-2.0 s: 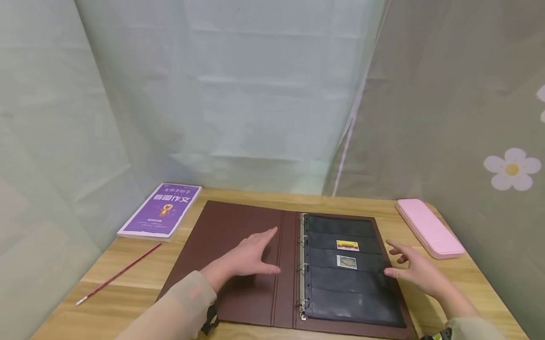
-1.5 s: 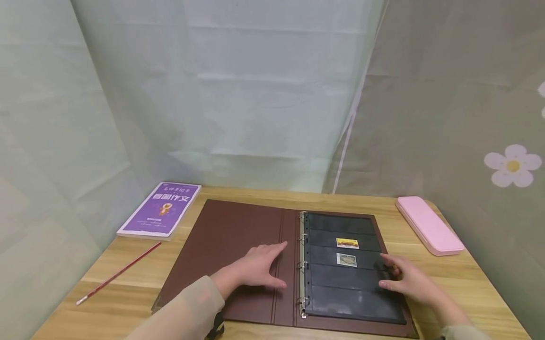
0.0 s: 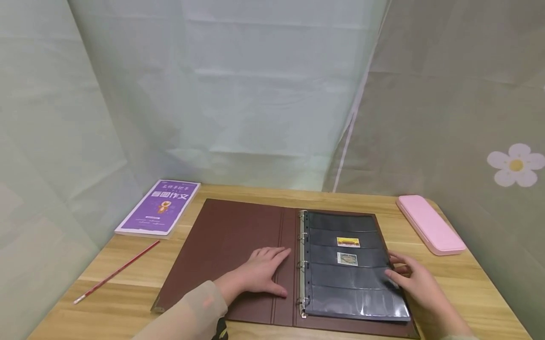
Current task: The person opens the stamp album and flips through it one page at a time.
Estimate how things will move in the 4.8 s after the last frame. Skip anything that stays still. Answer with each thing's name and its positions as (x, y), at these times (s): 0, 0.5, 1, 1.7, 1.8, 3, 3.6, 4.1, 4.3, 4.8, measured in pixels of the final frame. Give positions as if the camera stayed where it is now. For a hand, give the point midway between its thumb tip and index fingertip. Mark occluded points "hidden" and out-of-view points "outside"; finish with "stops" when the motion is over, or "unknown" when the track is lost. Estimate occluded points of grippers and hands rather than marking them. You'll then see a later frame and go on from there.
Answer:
black album page with yellow and grey stamps: (347, 259) (351, 255) (352, 251) (344, 245) (343, 244) (319, 245) (306, 240) (294, 242) (290, 240) (283, 240)
left hand: (280, 271) (280, 266) (281, 256) (295, 239) (297, 237) (315, 211) (301, 202) (272, 205) (266, 206) (260, 214)
right hand: (378, 261) (385, 249) (383, 239) (365, 224) (363, 222) (318, 208) (303, 212) (284, 221) (285, 222) (313, 223)

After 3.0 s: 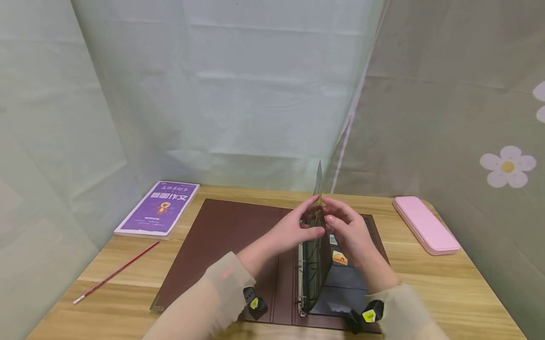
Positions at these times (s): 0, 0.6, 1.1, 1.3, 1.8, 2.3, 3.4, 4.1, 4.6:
black album page with yellow and grey stamps: (318, 244) (305, 239) (294, 242) (289, 239) (282, 239) (278, 241) (281, 240) (291, 237) (283, 236)
left hand: (314, 210) (300, 202) (272, 205) (266, 206) (260, 214) (253, 215) (260, 210) (280, 204) (269, 196)
right hand: (317, 208) (302, 211) (283, 221) (284, 221) (312, 222) (332, 225) (362, 240) (366, 253) (367, 255)

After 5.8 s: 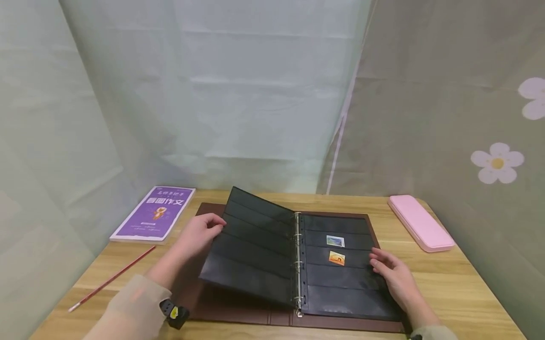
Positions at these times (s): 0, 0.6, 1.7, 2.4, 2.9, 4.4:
left hand: (214, 227) (209, 244) (212, 258) (212, 260) (213, 260) (225, 251)
right hand: (363, 256) (363, 256) (367, 257) (371, 267) (369, 267) (372, 264)

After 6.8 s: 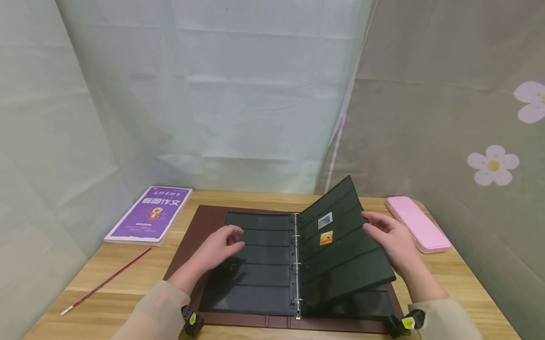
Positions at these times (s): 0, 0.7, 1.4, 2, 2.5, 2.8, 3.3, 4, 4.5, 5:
black album page with blue and orange stamps: (337, 246) (330, 240) (318, 238) (304, 240) (297, 239) (290, 239) (286, 239) (277, 243) (271, 247) (268, 250)
left hand: (234, 240) (240, 229) (260, 201) (277, 196) (278, 199) (279, 198) (275, 200) (261, 207) (251, 213) (241, 217)
right hand: (355, 220) (339, 206) (313, 200) (290, 203) (285, 204) (280, 205) (280, 207) (295, 214) (307, 217) (320, 221)

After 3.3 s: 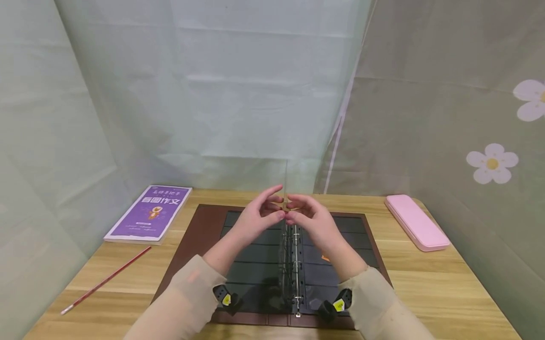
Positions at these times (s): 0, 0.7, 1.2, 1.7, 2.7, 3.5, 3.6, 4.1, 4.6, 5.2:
black album page with blue and orange stamps: (285, 238) (276, 242) (271, 246) (267, 249) (254, 254) stops
left hand: (274, 199) (260, 205) (250, 212) (241, 216) (215, 227) (213, 238) (213, 239) (212, 250) (212, 255) (213, 259)
right hand: (279, 205) (295, 213) (307, 216) (319, 220) (346, 234) (361, 244) (363, 246) (363, 255) unknown

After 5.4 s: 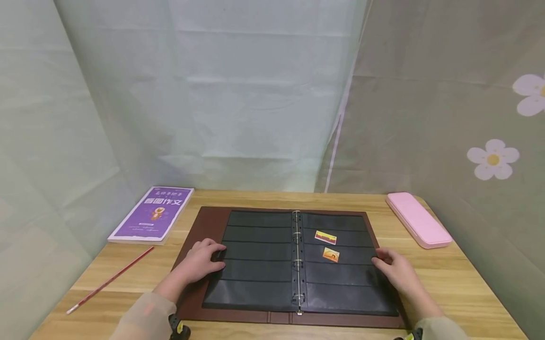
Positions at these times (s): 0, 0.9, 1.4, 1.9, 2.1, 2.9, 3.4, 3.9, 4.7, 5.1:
black album page with yellow-red and orange stamps: (342, 259) (342, 259) (342, 258) (343, 258) (343, 257) (344, 251) (341, 246) (336, 242) (324, 238) (314, 234)
left hand: (215, 258) (215, 258) (215, 257) (215, 256) (216, 253) (225, 244) (241, 236) (257, 226) (268, 211) (270, 204)
right hand: (366, 255) (363, 253) (364, 256) (366, 248) (368, 243) (369, 233) (361, 222) (351, 209) (324, 197) (309, 196)

